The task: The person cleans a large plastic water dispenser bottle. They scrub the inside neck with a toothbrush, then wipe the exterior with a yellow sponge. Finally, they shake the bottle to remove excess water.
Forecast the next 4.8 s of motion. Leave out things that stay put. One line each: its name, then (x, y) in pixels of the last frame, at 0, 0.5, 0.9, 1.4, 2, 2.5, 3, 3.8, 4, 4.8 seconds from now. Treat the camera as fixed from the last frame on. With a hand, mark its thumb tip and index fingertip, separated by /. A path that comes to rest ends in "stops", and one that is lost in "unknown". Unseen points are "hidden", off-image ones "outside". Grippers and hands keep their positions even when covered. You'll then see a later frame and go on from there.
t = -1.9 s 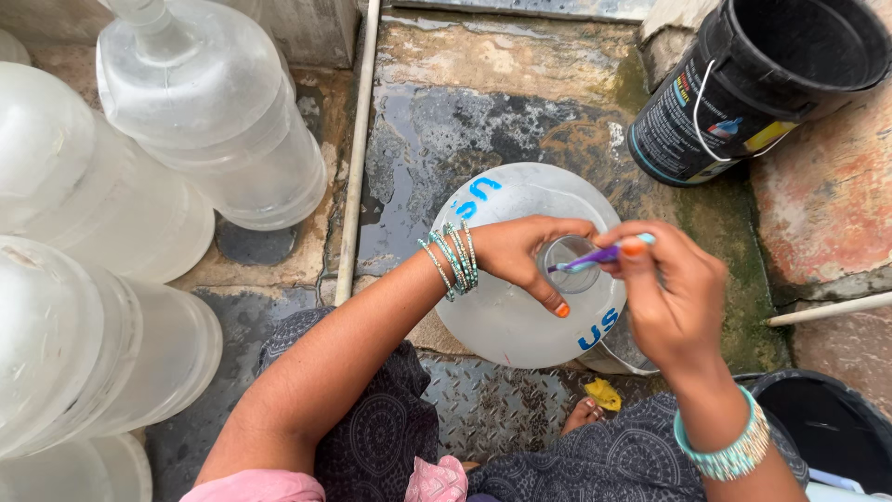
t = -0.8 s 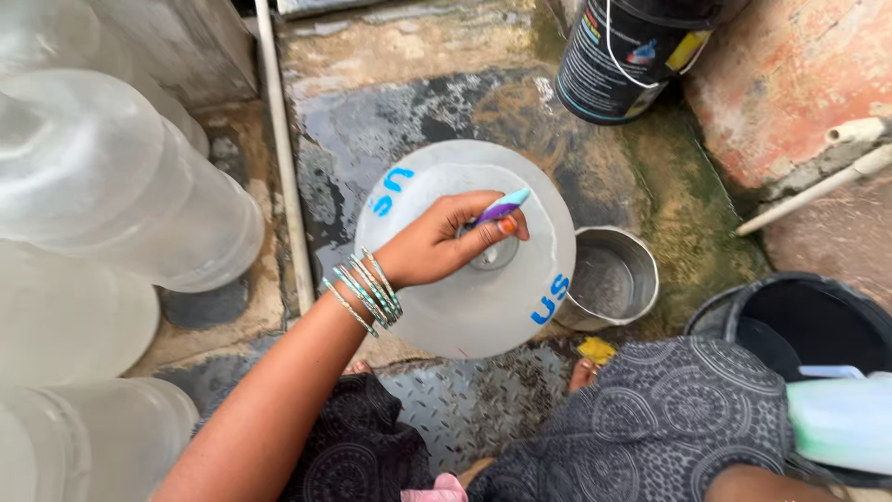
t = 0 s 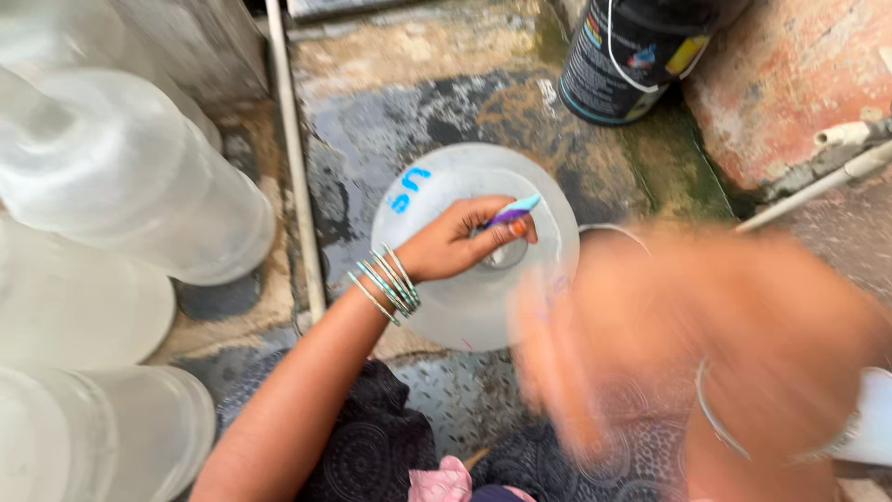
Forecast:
large clear water bottle with blue "US" lettering: (474, 248) (481, 257) (477, 245) (476, 238) (475, 221) (482, 225) (482, 231) (481, 233) (481, 229) (476, 227)
purple and teal toothbrush: (510, 213) (514, 218) (579, 216) (564, 213) (515, 192) (518, 203) (512, 215) (512, 215) (566, 191) (504, 216)
left hand: (519, 233)/(525, 238) (527, 261)/(535, 186) (522, 272)/(535, 211) (523, 266)/(536, 197) (511, 242)/(485, 147) (469, 303)/(498, 167) (460, 260)/(498, 188) (483, 263)/(498, 187) (494, 262)/(494, 182) (502, 261)/(497, 181)
right hand: (556, 319)/(564, 186) (515, 209)/(508, 198) (612, 181)/(603, 177) (593, 179)/(576, 190) (519, 162)/(522, 172) (532, 161)/(524, 177) (518, 181)/(514, 194) (517, 177)/(511, 194) (607, 152)/(582, 169) (502, 183)/(503, 193)

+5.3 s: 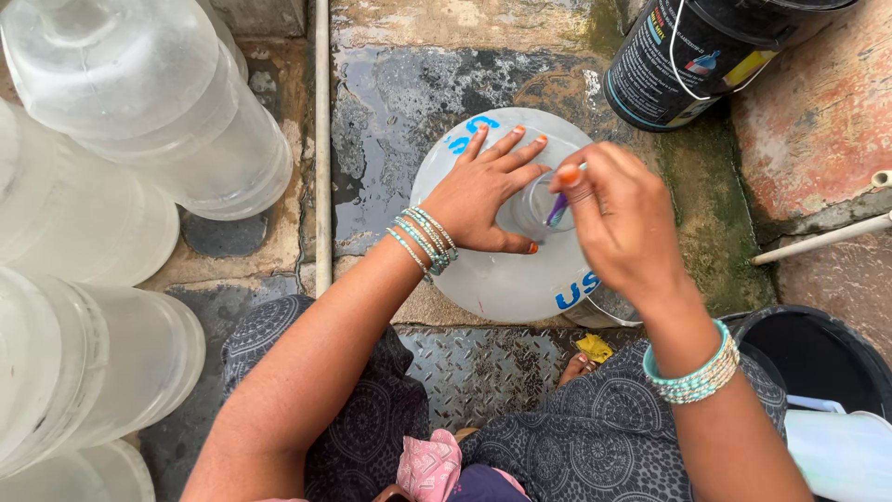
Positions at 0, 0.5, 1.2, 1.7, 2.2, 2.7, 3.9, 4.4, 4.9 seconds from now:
purple and teal toothbrush: (560, 205) (540, 220) (561, 199) (555, 211) (586, 202) (577, 182) (623, 177) (592, 169) (589, 178)
left hand: (529, 252)/(542, 168) (519, 261)/(553, 175) (553, 232)/(555, 163) (542, 251)/(572, 168) (550, 243)/(571, 175) (579, 208)/(592, 197) (600, 206)/(611, 203) (578, 202)/(588, 200) (571, 232)/(586, 183)
right hand: (567, 163)/(563, 181) (547, 191)/(547, 195) (567, 165)/(562, 183) (561, 176)/(557, 190) (615, 170)/(602, 180) (586, 161)/(599, 141) (297, 440)/(299, 416) (590, 160)/(598, 117) (636, 138)/(608, 155)

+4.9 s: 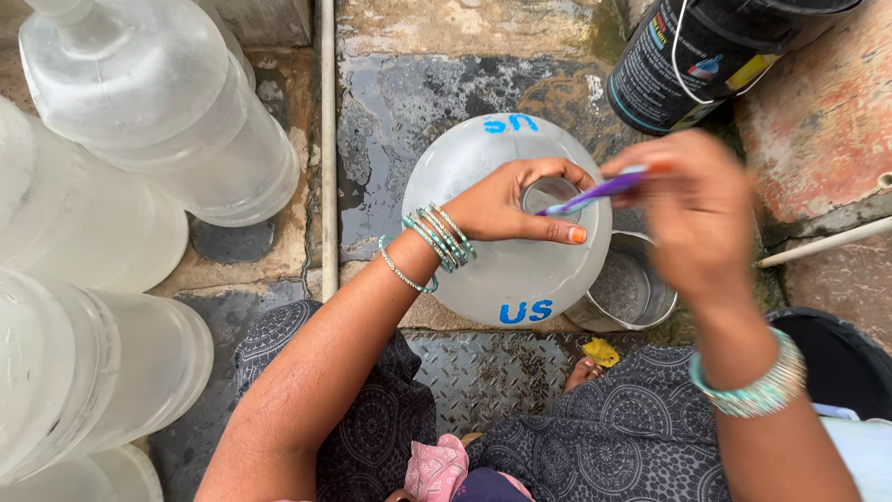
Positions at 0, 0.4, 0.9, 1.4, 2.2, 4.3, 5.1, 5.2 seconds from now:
large clear water bottle with blue "US" lettering: (507, 220) (510, 220) (506, 208) (512, 209) (516, 214) hidden hidden (485, 197)
purple and teal toothbrush: (596, 192) (562, 206) (566, 194) (567, 199) (643, 196) (579, 265) stops
yellow sponge: (601, 351) (601, 351) (601, 351) (601, 351) (601, 351) (601, 351) (665, 241) (641, 224)
left hand: (575, 245)/(589, 196) (576, 265)/(583, 207) (495, 235)/(528, 159) (479, 254)/(536, 164) (493, 241)/(543, 174) unknown
right hand: (645, 154)/(615, 170) (578, 163)/(563, 182) (589, 155)/(574, 177) (591, 158)/(577, 179) (725, 150)/(708, 159) (661, 281)/(658, 295) (716, 278)/(727, 264) (694, 265)/(705, 248)

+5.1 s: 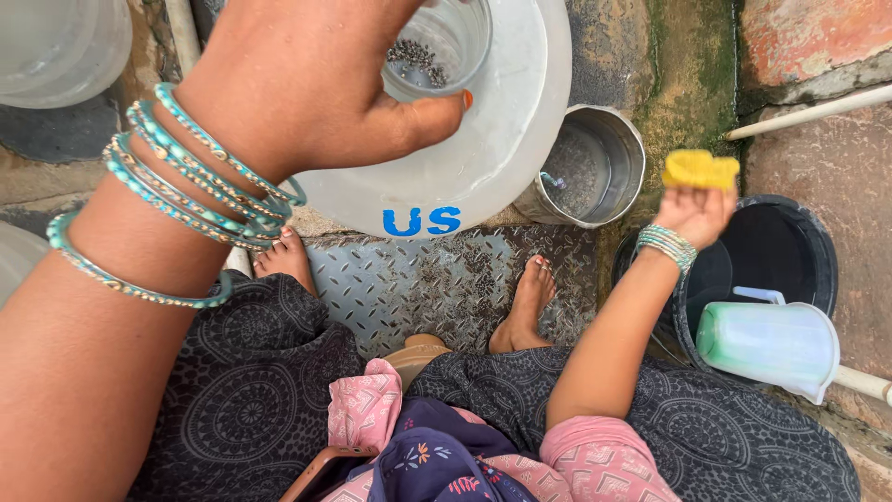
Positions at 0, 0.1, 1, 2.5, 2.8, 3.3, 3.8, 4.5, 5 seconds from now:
large clear water bottle with blue "US" lettering: hidden (425, 100) (411, 69) (389, 119) (400, 107) (400, 107) (403, 104) (410, 80) (416, 111)
yellow sponge: (700, 170) (679, 150) hidden (615, 164) (559, 186) (645, 138) (506, 104) (525, 92) outside
right hand: (710, 191)/(727, 174) (691, 176)/(709, 154) (560, 171)/(557, 161) (630, 142)/(634, 134) (560, 178)/(557, 175) (700, 62)/(696, 37) (475, 173)/(513, 94) (418, 212)/(494, 80) outside

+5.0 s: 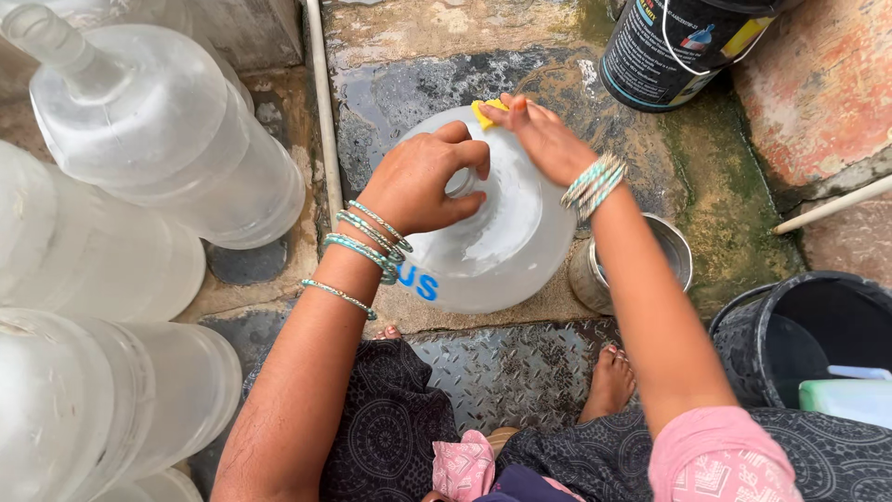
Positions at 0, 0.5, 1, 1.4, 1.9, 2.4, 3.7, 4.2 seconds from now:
large clear water bottle with blue "US" lettering: (481, 212) (475, 199) (467, 188) (471, 193) (467, 189) (460, 185) (466, 205) (464, 207)
yellow sponge: (489, 112) (494, 205) (560, 174) (559, 149) (484, 210) (491, 205) (496, 241) (511, 246)
left hand: (478, 201)/(475, 177) (471, 168)/(460, 153) (458, 138)/(446, 125) (464, 147)/(450, 131) (486, 145)/(466, 118) (495, 151)/(471, 111) (429, 112)/(412, 109) (412, 111)/(398, 106)
right hand: (514, 115)/(485, 108) (477, 261)/(493, 196) (545, 202)/(571, 170) (591, 172)/(567, 130) (469, 245)/(476, 193) (477, 243)/(478, 194) (484, 281)/(488, 242) (471, 302)/(514, 243)

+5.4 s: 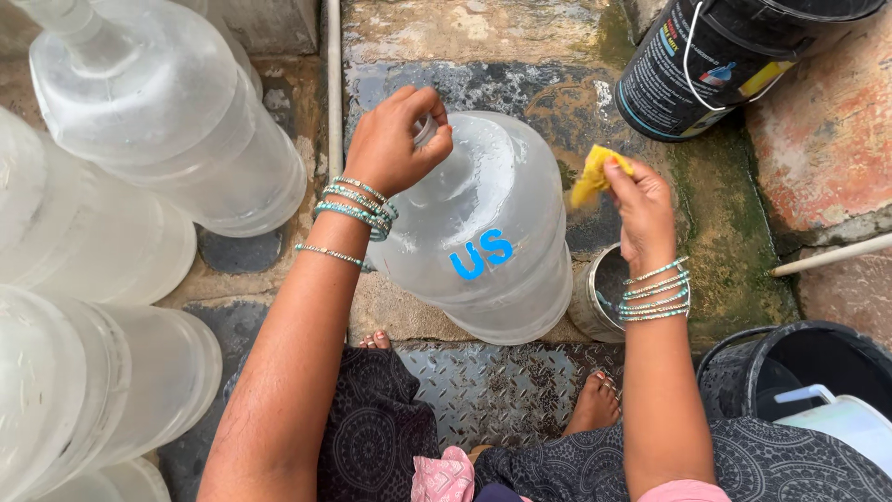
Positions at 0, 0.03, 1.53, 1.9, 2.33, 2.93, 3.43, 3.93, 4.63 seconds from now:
large clear water bottle with blue "US" lettering: (471, 223) (471, 223) (455, 211) (455, 211) (452, 208) (455, 202) (448, 202) (444, 203) (441, 226)
yellow sponge: (598, 172) (597, 167) (506, 242) (513, 180) (491, 181) (521, 185) (508, 235) (497, 256) (505, 231)
left hand: (447, 132)/(436, 124) (447, 132)/(437, 124) (429, 110)/(416, 107) (442, 124)/(422, 113) (442, 133)/(421, 115) (436, 125)/(415, 109) (422, 124)/(400, 113) (394, 109)/(377, 111) (380, 136)/(371, 133)
right hand: (613, 162)/(604, 158) (610, 162)/(603, 158) (458, 288)/(481, 238) (477, 222)/(489, 175) (450, 233)/(473, 177) (484, 223)/(512, 166) (481, 282)/(520, 222) (460, 307)/(497, 254) (478, 291)/(515, 215)

